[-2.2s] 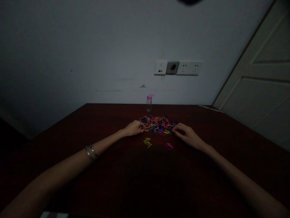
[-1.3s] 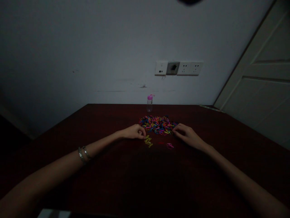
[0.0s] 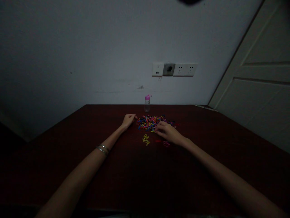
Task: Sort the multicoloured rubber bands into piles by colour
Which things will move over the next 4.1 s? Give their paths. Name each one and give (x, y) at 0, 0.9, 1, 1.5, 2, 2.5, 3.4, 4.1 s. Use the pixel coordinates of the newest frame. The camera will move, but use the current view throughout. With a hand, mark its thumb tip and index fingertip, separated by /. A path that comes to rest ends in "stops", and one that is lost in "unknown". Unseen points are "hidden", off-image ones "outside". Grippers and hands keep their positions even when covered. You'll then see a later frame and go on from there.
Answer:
yellow rubber band: hidden hidden hidden (142, 123) (141, 120) (146, 130) hidden hidden
left hand: (136, 114)/(137, 119) (142, 123)/(142, 123) (142, 124)/(142, 123) (142, 123)/(143, 123) (139, 121)/(141, 121) (142, 129)/(144, 130) (145, 124)/(144, 129) (138, 116)/(138, 122)
right hand: (157, 132)/(155, 133) (163, 127)/(161, 126) (164, 127)/(161, 126) (164, 127)/(162, 127) (164, 128)/(162, 128) (164, 128)/(162, 128) (164, 133)/(164, 134) (165, 132)/(165, 134)

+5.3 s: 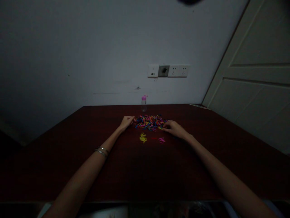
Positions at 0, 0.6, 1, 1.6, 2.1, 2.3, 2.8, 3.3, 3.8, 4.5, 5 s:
blue rubber band: hidden (167, 123) (175, 135) (174, 137) (174, 137) (174, 137) hidden hidden hidden hidden hidden
pink rubber band: hidden hidden hidden hidden (169, 124) (169, 125) (161, 138) hidden hidden hidden hidden
blue rubber band: hidden hidden hidden hidden hidden hidden hidden hidden (150, 129) (149, 128) (173, 136)
left hand: (135, 116)/(136, 121) (135, 117)/(136, 122) (134, 116)/(135, 121) (136, 118)/(135, 123) (136, 119)/(135, 123) (136, 118)/(134, 124) (142, 122)/(143, 124) (145, 126)/(147, 127) (147, 129)/(150, 129) (147, 126)/(148, 128) (168, 136)/(171, 137)
right hand: (163, 129)/(163, 129) (168, 124)/(168, 126) (178, 135)/(177, 136) (173, 125)/(172, 124) (172, 125)/(171, 125) (172, 125)/(171, 125) (162, 137)/(163, 138) (165, 138)/(164, 138) (164, 134)/(165, 135) (166, 129)/(167, 131) (172, 125)/(171, 126)

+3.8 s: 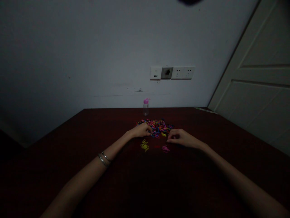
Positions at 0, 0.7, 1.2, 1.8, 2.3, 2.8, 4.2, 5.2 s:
blue rubber band: (153, 135) (151, 134) (177, 144) hidden hidden hidden hidden hidden
left hand: (150, 135)/(153, 135) (149, 132)/(151, 133) (173, 143)/(175, 144) (154, 120)/(153, 126) (131, 114)/(135, 119) (131, 114)/(135, 119) (137, 131)/(138, 131) (132, 132)/(133, 132)
right hand: (167, 142)/(169, 142) (170, 136)/(171, 138) (176, 131)/(175, 132) (172, 137)/(172, 137) (172, 137)/(173, 136) (182, 138)/(181, 139) (179, 134)/(178, 135) (178, 133)/(178, 135)

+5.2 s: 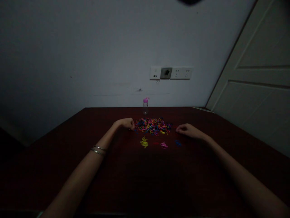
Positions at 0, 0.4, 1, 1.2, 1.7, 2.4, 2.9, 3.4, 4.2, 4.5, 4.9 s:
blue rubber band: (135, 130) (140, 124) (179, 143) (179, 143) hidden hidden hidden hidden hidden hidden hidden
left hand: (132, 130)/(132, 130) (138, 124)/(139, 125) (176, 143)/(177, 143) (179, 141)/(177, 140) (141, 116)/(143, 119) (138, 116)/(139, 119) (138, 117)/(139, 120) (138, 120)/(138, 122) (144, 129)/(145, 129) (168, 138)/(170, 139) (169, 131)/(169, 132)
right hand: (176, 131)/(176, 133) (176, 132)/(176, 133) (176, 132)/(176, 133) (178, 130)/(177, 131) (177, 127)/(173, 124) (163, 131)/(158, 125) (158, 137)/(153, 130) (175, 125)/(172, 122) stops

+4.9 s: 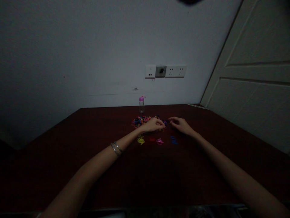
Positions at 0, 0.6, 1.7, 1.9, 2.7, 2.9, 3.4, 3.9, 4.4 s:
pink rubber band: hidden hidden hidden hidden hidden hidden (135, 128) (133, 127) (154, 134)
left hand: (165, 128)/(165, 129) (129, 113)/(130, 116) (129, 113)/(131, 117) (129, 113)/(131, 117) (132, 116)/(132, 118) (134, 123)/(135, 124) (134, 129)/(133, 128) (131, 127)/(132, 128) (150, 134)/(151, 136)
right hand: (171, 122)/(168, 121) (168, 126)/(164, 123) (170, 122)/(168, 119) (172, 122)/(170, 122) (178, 128)/(178, 130) (176, 128)/(176, 129) stops

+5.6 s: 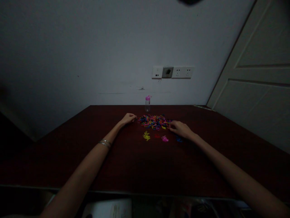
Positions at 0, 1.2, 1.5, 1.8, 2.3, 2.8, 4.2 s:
left hand: (137, 117)/(137, 119) (142, 126)/(142, 126) (141, 126)/(142, 126) (142, 125)/(142, 126) (142, 122)/(143, 122) (144, 120)/(144, 120) (150, 126)/(150, 126)
right hand: (170, 128)/(170, 129) (150, 132)/(149, 134) (161, 123)/(160, 125) (164, 122)/(164, 123) (165, 122)/(164, 124) (166, 121)/(165, 123) (167, 128)/(166, 128)

